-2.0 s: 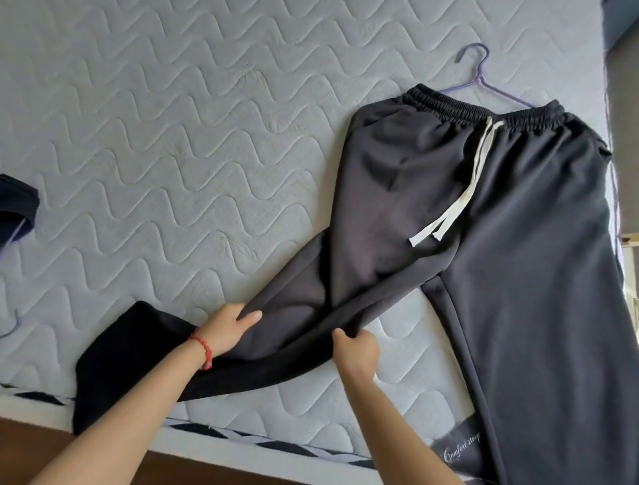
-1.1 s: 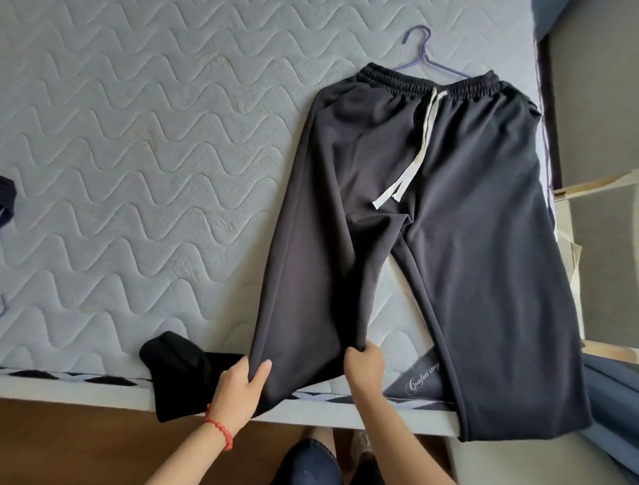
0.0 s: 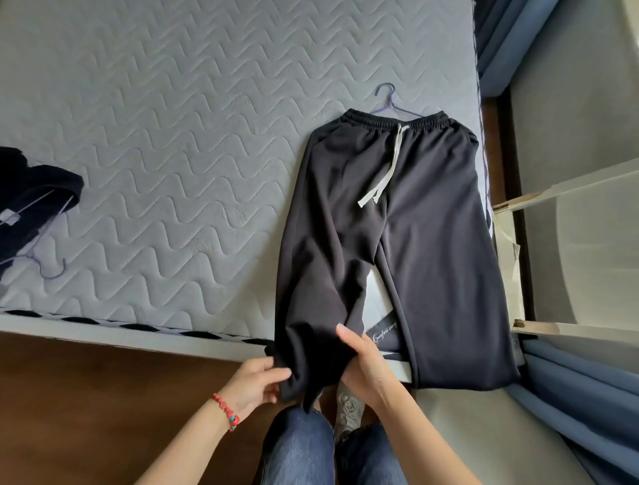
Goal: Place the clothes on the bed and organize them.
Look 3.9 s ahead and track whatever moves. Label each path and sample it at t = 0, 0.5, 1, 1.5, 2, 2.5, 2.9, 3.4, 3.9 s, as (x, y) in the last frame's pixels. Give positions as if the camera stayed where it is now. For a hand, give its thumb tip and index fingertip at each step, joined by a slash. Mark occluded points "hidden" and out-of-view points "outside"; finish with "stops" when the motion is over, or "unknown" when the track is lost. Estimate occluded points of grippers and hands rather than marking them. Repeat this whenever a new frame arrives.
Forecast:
left hand: (292, 375)/(293, 374) (276, 371)/(283, 378) (279, 400)/(278, 405) (279, 413)/(283, 402) (267, 429)/(264, 416) (156, 419)/(162, 408) outside outside outside
right hand: (330, 324)/(317, 318) (354, 364)/(345, 364) (380, 420)/(372, 413) (344, 419)/(340, 427) (382, 435)/(391, 435) (295, 392)/(288, 399) (153, 385)/(157, 387) (46, 323)/(35, 328) outside

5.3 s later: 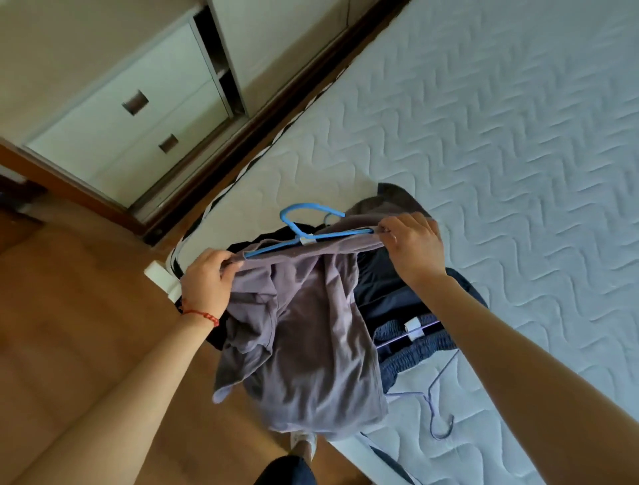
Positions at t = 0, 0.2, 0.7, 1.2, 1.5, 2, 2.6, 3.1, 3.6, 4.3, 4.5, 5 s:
gray T-shirt on blue hanger: (305, 325) (314, 350) outside hidden hidden hidden outside outside outside outside outside outside
right hand: (380, 232)/(382, 239) (432, 244)/(431, 247) unknown

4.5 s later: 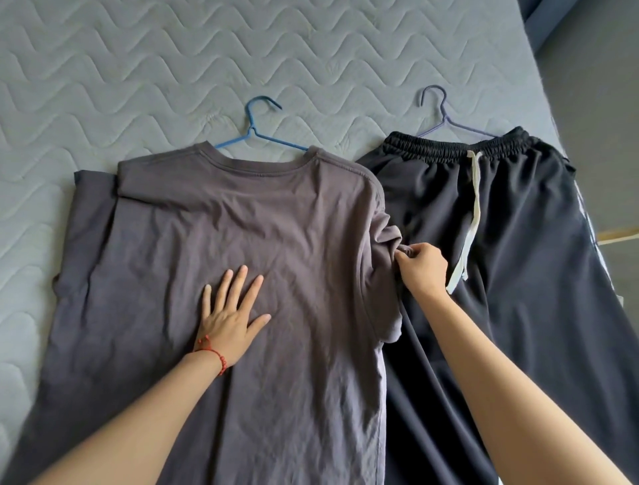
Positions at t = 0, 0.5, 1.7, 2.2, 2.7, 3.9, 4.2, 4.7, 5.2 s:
gray T-shirt on blue hanger: (235, 325) (241, 325) (236, 333) (236, 314) (237, 307) (235, 304) (236, 304) (231, 309) (230, 318)
left hand: (266, 304)/(254, 280) (270, 309)/(255, 275) (162, 295)/(163, 279) (74, 253)/(90, 249) (126, 222)/(110, 206) (33, 221)/(38, 229) (61, 216)/(62, 220) (8, 253)/(6, 258) outside
right hand: (399, 249)/(402, 256) (482, 240)/(493, 248) (219, 315)/(230, 298) (204, 324)/(216, 296) stops

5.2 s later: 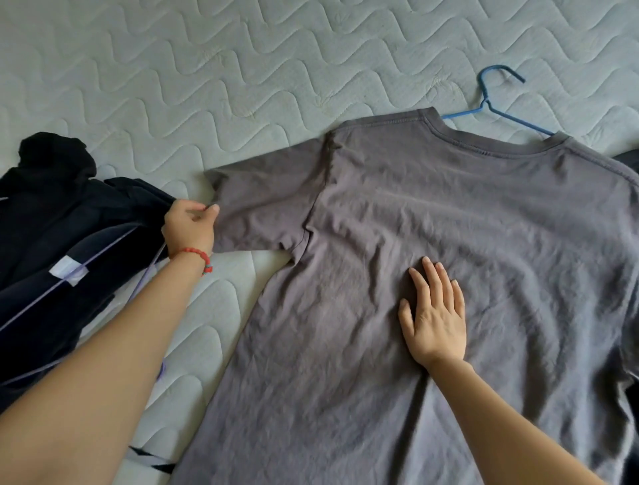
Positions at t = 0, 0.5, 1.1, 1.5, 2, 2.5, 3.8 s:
gray T-shirt on blue hanger: (444, 300) (429, 336) (416, 335) (415, 336) (461, 296) stops
navy shorts on purple hanger: (70, 270) (70, 270) (70, 270) (70, 270) (70, 270) (70, 270) (34, 314)
left hand: (215, 205)/(206, 208) (258, 372)/(238, 359) (234, 433)/(228, 433) outside outside outside outside
right hand: (404, 298)/(414, 271) (453, 423)/(470, 395) outside outside outside (53, 440)/(84, 400) (49, 187)/(70, 181)

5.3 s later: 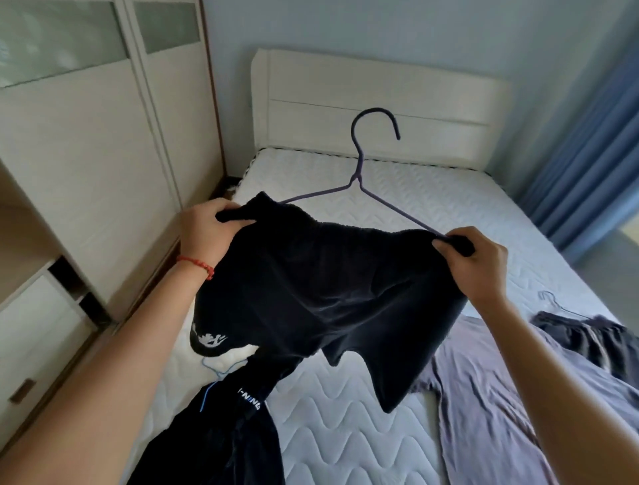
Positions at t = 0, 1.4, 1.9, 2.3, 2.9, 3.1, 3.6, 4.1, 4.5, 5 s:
navy shorts on purple hanger: (334, 290) (373, 369) stops
left hand: (254, 216)/(243, 203) (328, 308)/(327, 303) (288, 392)/(281, 386) (286, 383)/(281, 393) (271, 413)/(270, 424) (278, 411)/(270, 416) (279, 439)/(258, 447) (411, 442)/(407, 445) (409, 453)/(412, 455) (427, 460)/(427, 466)
right hand: (435, 239)/(442, 237) (409, 320)/(416, 312) (364, 413)/(364, 422) (345, 408)/(345, 407) (364, 422)/(364, 442) (347, 437)/(351, 439) (392, 450)/(392, 464) (433, 451)/(445, 457) (477, 425)/(460, 423) (512, 462)/(517, 459)

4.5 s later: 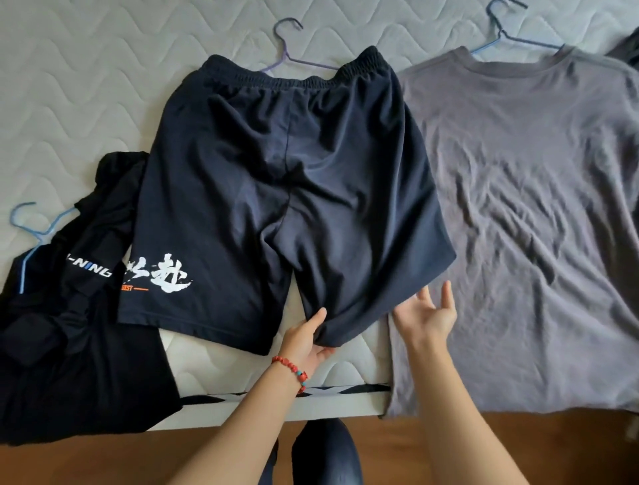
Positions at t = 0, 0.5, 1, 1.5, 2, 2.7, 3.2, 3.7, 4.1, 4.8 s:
black Li-Ning T-shirt on blue hanger: (75, 315) (75, 315) (75, 315) (75, 315) (75, 315) (103, 325) (31, 324) outside hidden hidden
left hand: (328, 311)/(332, 313) (352, 320)/(353, 324) (337, 323)/(333, 342) (304, 336)/(311, 340) (67, 279)/(79, 275) (33, 303)/(32, 302) outside outside unknown
right hand: (441, 275)/(418, 263) (487, 311)/(497, 309) (449, 290)/(462, 290) (412, 313)/(405, 316) (166, 326)/(154, 327) (98, 198)/(95, 185) outside unknown

